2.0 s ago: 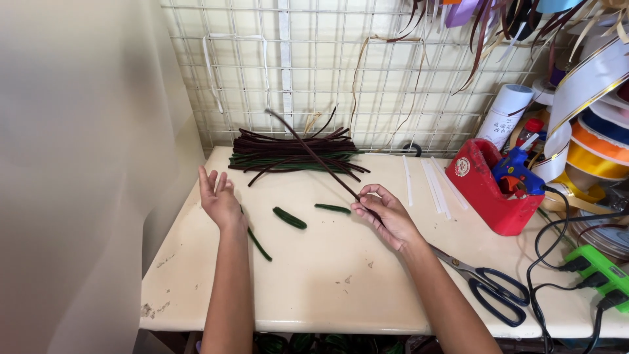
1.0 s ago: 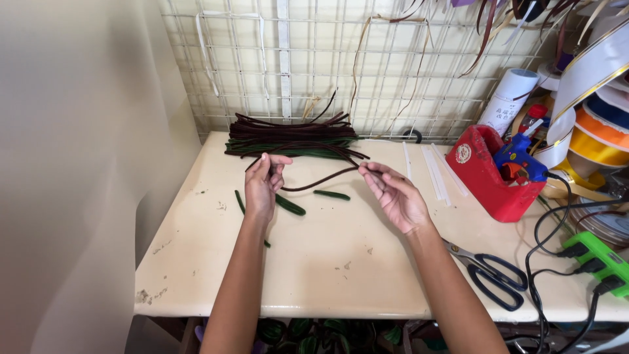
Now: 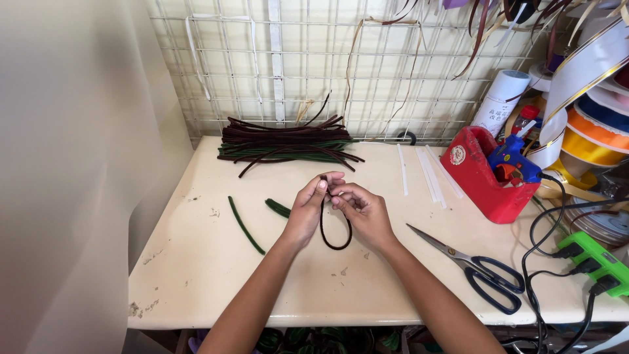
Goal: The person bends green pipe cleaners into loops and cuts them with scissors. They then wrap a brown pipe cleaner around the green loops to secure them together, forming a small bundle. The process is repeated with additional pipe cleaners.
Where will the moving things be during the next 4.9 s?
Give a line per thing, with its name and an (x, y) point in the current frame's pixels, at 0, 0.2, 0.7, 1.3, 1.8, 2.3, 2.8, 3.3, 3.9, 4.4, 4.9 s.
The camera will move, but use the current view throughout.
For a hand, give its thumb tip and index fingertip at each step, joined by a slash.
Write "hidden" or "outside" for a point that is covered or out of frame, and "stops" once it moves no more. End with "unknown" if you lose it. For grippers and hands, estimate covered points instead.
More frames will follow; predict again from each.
brown pipe cleaner: (337, 248) (339, 248) (333, 205) (327, 191) (317, 188) (316, 194) (319, 189) (325, 184) (341, 190) (299, 173) (260, 165)
left hand: (323, 180)/(341, 172) (324, 181)/(343, 175) (286, 170)/(300, 176) (274, 166)/(287, 172) (276, 165)/(289, 170) (272, 163)/(284, 168) (290, 164)/(294, 165) (335, 200)/(335, 187) (335, 200)/(333, 194) (297, 176)/(296, 172) (259, 172)/(259, 170)
right hand: (333, 198)/(331, 192) (333, 197)/(331, 191) (337, 194)/(330, 204) (345, 193)/(346, 195) (340, 202)/(343, 195) (337, 210)/(335, 205) (342, 208)/(342, 201) (332, 208)/(333, 200) (340, 196)/(342, 190) (326, 211)/(324, 200) (286, 216)/(280, 199)

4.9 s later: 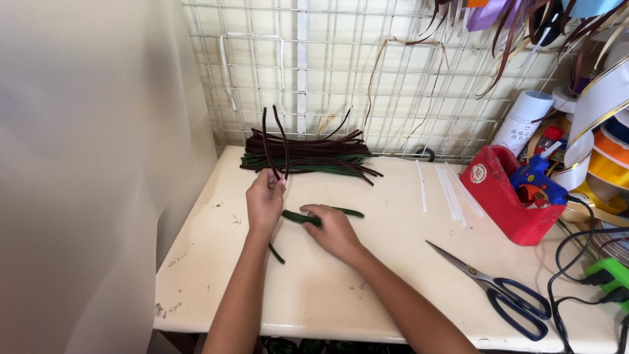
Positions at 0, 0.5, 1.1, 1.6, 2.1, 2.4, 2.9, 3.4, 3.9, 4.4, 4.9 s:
brown pipe cleaner: (282, 175) (298, 181) (314, 187) (320, 185) (323, 186) (317, 188) (314, 189) (294, 189) (297, 189) (321, 190) (350, 183)
thick folded green pipe cleaner bundle: (301, 217) (320, 199) (342, 190) (349, 186) (343, 190) (331, 196) (319, 210) (314, 225) (324, 225) (324, 230) (341, 200)
left hand: (280, 181)/(280, 179) (299, 180)/(298, 176) (314, 191)/(314, 187) (319, 195)/(312, 191) (323, 194)/(320, 193) (322, 194)/(317, 191) (315, 183)/(308, 176) (299, 177)/(306, 195) (297, 175)/(305, 193) (332, 195)/(334, 193) (332, 201)/(338, 209)
right hand: (305, 225)/(301, 209) (325, 206)/(325, 195) (339, 188)/(341, 183) (341, 188)/(346, 180) (336, 193)/(338, 168) (325, 200)/(314, 203) (314, 212)/(308, 201) (308, 233)/(303, 228) (306, 233)/(302, 233) (321, 213)/(320, 206) (343, 185)/(342, 185)

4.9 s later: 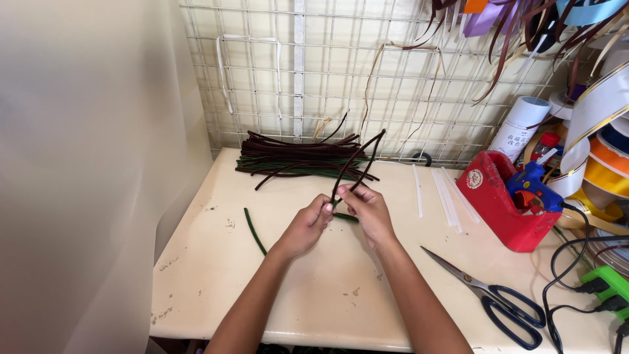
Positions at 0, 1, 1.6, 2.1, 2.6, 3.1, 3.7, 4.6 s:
brown pipe cleaner: (346, 187) (349, 189) (330, 207) (335, 191) (330, 194) (328, 196) (302, 193) (319, 195)
thick folded green pipe cleaner bundle: (332, 206) hidden (330, 227) (320, 203) (321, 198) (319, 199) (298, 198) (313, 206)
thin short green pipe cleaner: (345, 216) (345, 216) (345, 216) (345, 216) (345, 216) (345, 216) (335, 213) (339, 200)
left hand: (328, 205)/(334, 213) (341, 210)/(346, 218) (318, 192)/(320, 192) (317, 188)/(315, 176) (324, 200)/(329, 200) (324, 198)/(328, 198) (304, 194)/(305, 195) (324, 203)/(322, 201)
right hand: (339, 189)/(338, 189) (331, 189)/(329, 199) (335, 206)/(333, 203) (346, 189)/(342, 185) (348, 182)/(338, 190) (351, 182)/(341, 189) (339, 219)/(337, 215) (329, 203)/(331, 193)

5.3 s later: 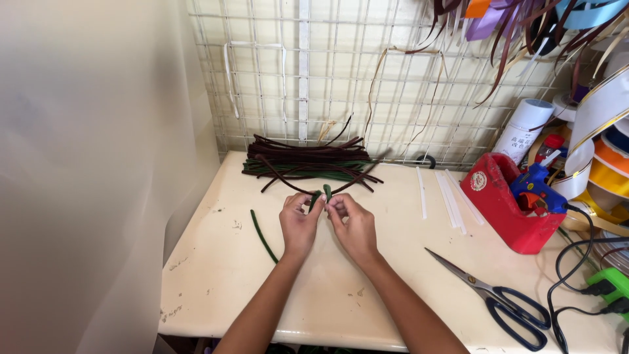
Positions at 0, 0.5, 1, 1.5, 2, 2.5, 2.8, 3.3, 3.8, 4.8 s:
brown pipe cleaner: (320, 193) (320, 192) (316, 190) (316, 191) (348, 216) (349, 218) (353, 220) (354, 218) (356, 217) (364, 206)
thick folded green pipe cleaner bundle: (313, 202) (314, 199) (312, 208) (313, 217) (338, 230) (336, 241) (343, 245) (343, 243) (342, 247) hidden
thin short green pipe cleaner: (328, 194) (327, 191) (323, 195) (320, 214) (342, 230) (340, 242) (346, 246) (347, 244) (346, 247) hidden
left hand: (323, 198)/(319, 200) (324, 195)/(324, 199) (320, 193)/(320, 196) (314, 192)/(317, 192) (349, 213)/(352, 223) (354, 223)/(355, 231) (355, 224)/(357, 238) (355, 219)/(357, 236) (357, 220)/(361, 233) (353, 235)/(358, 250)
right hand: (328, 207)/(330, 206) (327, 203)/(326, 201) (321, 213)/(325, 216) (323, 206)/(329, 193) (335, 200)/(318, 205) (333, 202)/(329, 209) (342, 204)/(340, 211) (341, 202)/(340, 210) (344, 195)/(337, 201) (359, 181)/(355, 193)

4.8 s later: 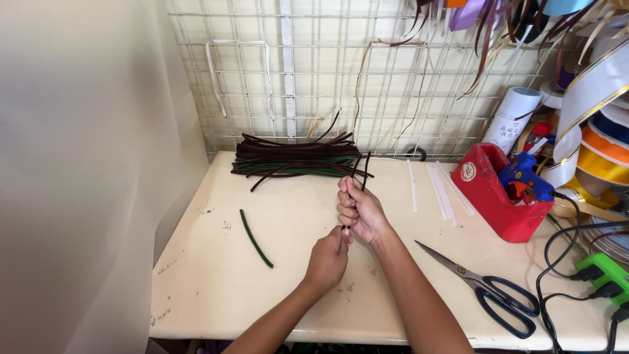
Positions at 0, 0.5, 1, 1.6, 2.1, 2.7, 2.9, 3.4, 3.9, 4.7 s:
brown pipe cleaner: (354, 202) (355, 216) (334, 197) (328, 197) (321, 198) (319, 196) (319, 194) (309, 202) (294, 187) (356, 201)
thick folded green pipe cleaner bundle: hidden hidden (337, 243) (337, 218) (334, 215) (333, 214) (333, 214) (328, 222) (320, 237) (339, 264)
thin short green pipe cleaner: hidden hidden (342, 244) (345, 218) (338, 215) (337, 214) (337, 214) (332, 222) (326, 237) (343, 266)
left hand: (344, 231)/(349, 246) (352, 242)/(359, 255) (335, 213)/(345, 226) (328, 201)/(327, 195) (324, 200)/(318, 194) (320, 201)/(317, 196) (315, 200)/(316, 196) (304, 178)/(321, 176) (295, 178)/(304, 192) (355, 217)/(361, 231)
right hand: (349, 177)/(344, 188) (362, 170)/(352, 184) (334, 184)/(327, 182) (338, 183)/(334, 181) (318, 205)/(316, 197) (323, 201)/(319, 193) (323, 201)/(320, 194) (315, 210)/(312, 205) (310, 224)/(307, 227) (358, 175)/(352, 188)

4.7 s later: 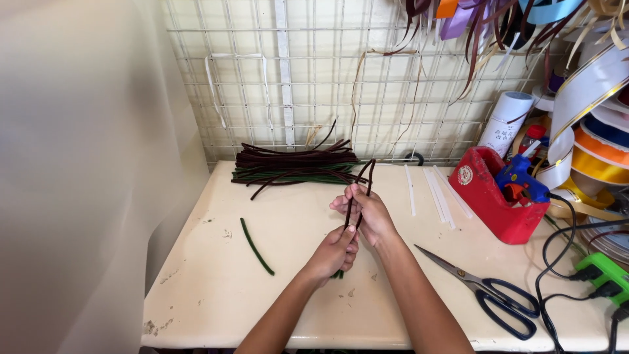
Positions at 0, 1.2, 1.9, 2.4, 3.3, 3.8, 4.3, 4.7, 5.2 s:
brown pipe cleaner: (353, 208) (361, 222) (331, 197) (316, 206) (324, 212) (319, 208) (325, 213) (328, 209) (324, 214)
thick folded green pipe cleaner bundle: (337, 272) hidden (313, 238) (298, 238) (296, 215) (295, 203) (294, 205) (293, 206) hidden
thin short green pipe cleaner: (341, 274) hidden (315, 242) (302, 241) hidden hidden hidden hidden hidden
left hand: (352, 225)/(358, 238) (349, 244)/(352, 262) (323, 212)/(330, 225) (315, 214)/(320, 225) (317, 215)/(320, 215) (310, 204)/(310, 205) (320, 211)/(320, 212) (321, 203)/(319, 207) (319, 213)/(320, 212)
right hand: (354, 183)/(348, 196) (372, 170)/(374, 189) (330, 211)/(329, 206) (321, 210)/(317, 211) (322, 214)/(325, 215) (329, 208)/(324, 204) (327, 208)/(327, 210) (331, 208)/(328, 211) (325, 209)/(325, 212)

